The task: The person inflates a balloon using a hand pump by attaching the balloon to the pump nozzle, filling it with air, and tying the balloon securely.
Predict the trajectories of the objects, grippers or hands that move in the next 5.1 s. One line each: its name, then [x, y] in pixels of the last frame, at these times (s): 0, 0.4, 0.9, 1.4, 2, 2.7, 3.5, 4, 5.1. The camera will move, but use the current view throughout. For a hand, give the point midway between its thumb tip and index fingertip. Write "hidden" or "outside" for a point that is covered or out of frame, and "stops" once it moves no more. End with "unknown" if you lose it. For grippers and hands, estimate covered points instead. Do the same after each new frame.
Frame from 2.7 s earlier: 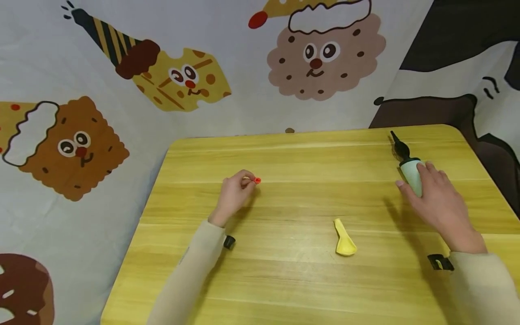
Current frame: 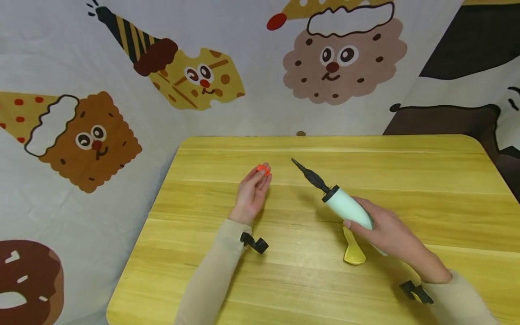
red balloon: [263, 169] [268, 167] [271, 167] [274, 167] [271, 165] [265, 162] [266, 156] [259, 160] [256, 159]
mint green hand pump: [343, 204] [328, 211] [325, 210] [320, 206] [313, 205] [306, 204] [308, 200] [305, 200] [298, 202]
left hand: [264, 167] [267, 167] [268, 166] [272, 167] [273, 169] [276, 168] [273, 160] [273, 160] [268, 159]
right hand: [350, 210] [336, 217] [332, 216] [328, 212] [320, 211] [311, 210] [316, 207] [311, 208] [303, 208]

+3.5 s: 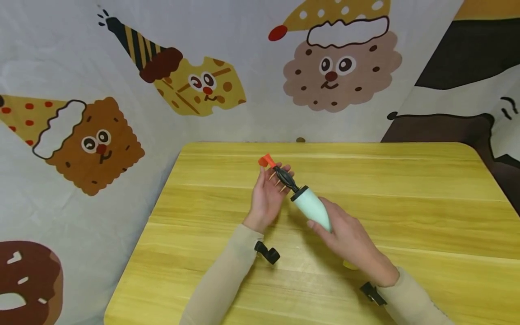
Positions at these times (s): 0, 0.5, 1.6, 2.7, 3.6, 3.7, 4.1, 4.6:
red balloon: [266, 161] [259, 165] [257, 163] [229, 144] [251, 165] [248, 162] [234, 149] [243, 151]
mint green hand pump: [308, 204] [305, 204] [298, 206] [291, 214] [285, 207] [284, 207] [292, 217] [287, 208]
left hand: [273, 165] [274, 164] [269, 164] [246, 160] [260, 167] [258, 165] [252, 163] [261, 167]
right hand: [315, 211] [310, 212] [303, 211] [303, 231] [293, 225] [293, 226] [303, 236] [297, 226]

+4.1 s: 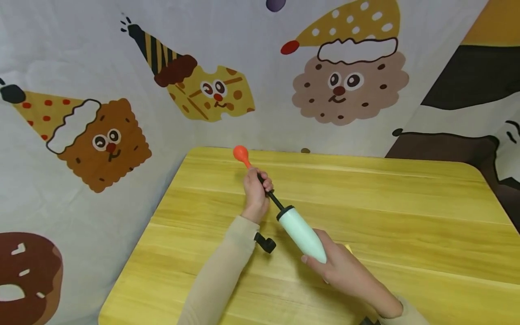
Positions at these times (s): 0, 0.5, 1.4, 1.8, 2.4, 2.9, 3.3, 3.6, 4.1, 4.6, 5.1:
red balloon: [241, 154] [250, 157] [247, 160] [222, 159] [242, 162] [227, 161] [245, 158] [220, 153] [236, 165] [219, 155] [233, 161]
mint green hand pump: [295, 225] [291, 216] [288, 216] [290, 229] [287, 218] [295, 231] [292, 217] [294, 217] [289, 215] [298, 224] [296, 221]
left hand: [258, 169] [266, 174] [264, 177] [241, 171] [260, 178] [247, 175] [264, 178] [247, 168] [257, 179] [242, 169] [257, 177]
right hand: [305, 245] [300, 234] [296, 233] [303, 246] [300, 237] [308, 247] [303, 238] [310, 236] [306, 232] [317, 243] [312, 239]

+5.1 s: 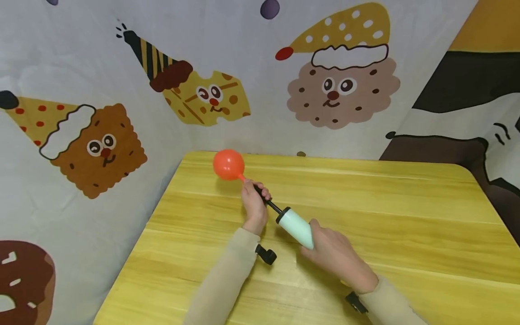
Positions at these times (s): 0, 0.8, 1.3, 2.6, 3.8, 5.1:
red balloon: [229, 165] [217, 161] [236, 167] [226, 162] [214, 162] [215, 161]
mint green hand pump: [292, 224] [297, 231] [286, 220] [289, 222] [294, 230] [298, 234]
left hand: [253, 181] [240, 176] [261, 184] [250, 178] [241, 176] [242, 177]
right hand: [308, 242] [315, 249] [301, 238] [303, 241] [308, 249] [316, 253]

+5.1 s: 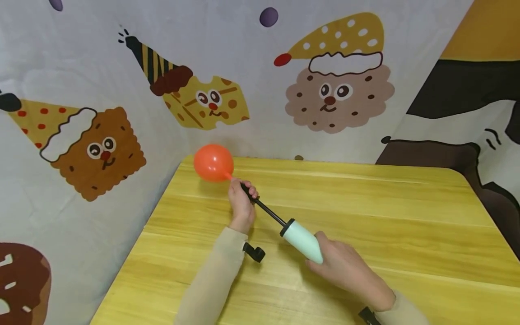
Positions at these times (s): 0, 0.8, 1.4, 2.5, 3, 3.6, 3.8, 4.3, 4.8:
red balloon: [214, 163] [218, 166] [226, 171] [222, 169] [217, 163] [219, 167] [224, 168] [216, 168] [216, 165]
mint green hand pump: [296, 236] [285, 228] stops
left hand: [240, 179] [242, 184] [251, 189] [249, 189] [242, 184] [243, 186] [252, 188] [241, 185] [243, 185]
right hand: [313, 255] [300, 247] stops

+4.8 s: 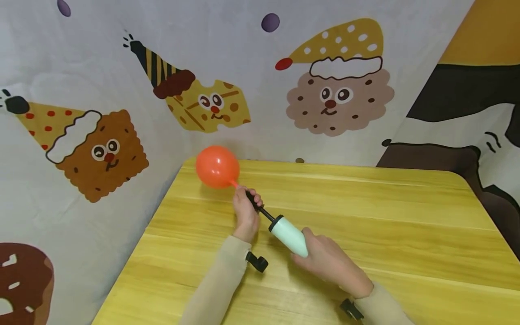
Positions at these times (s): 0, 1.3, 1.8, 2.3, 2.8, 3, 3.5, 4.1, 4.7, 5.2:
red balloon: [218, 167] [223, 167] [229, 172] [210, 169] [223, 172] [231, 168] [211, 165] [221, 173] [221, 169] [213, 173]
left hand: [244, 187] [248, 188] [252, 190] [235, 187] [254, 194] [255, 192] [234, 182] [249, 193] [244, 188] [242, 190]

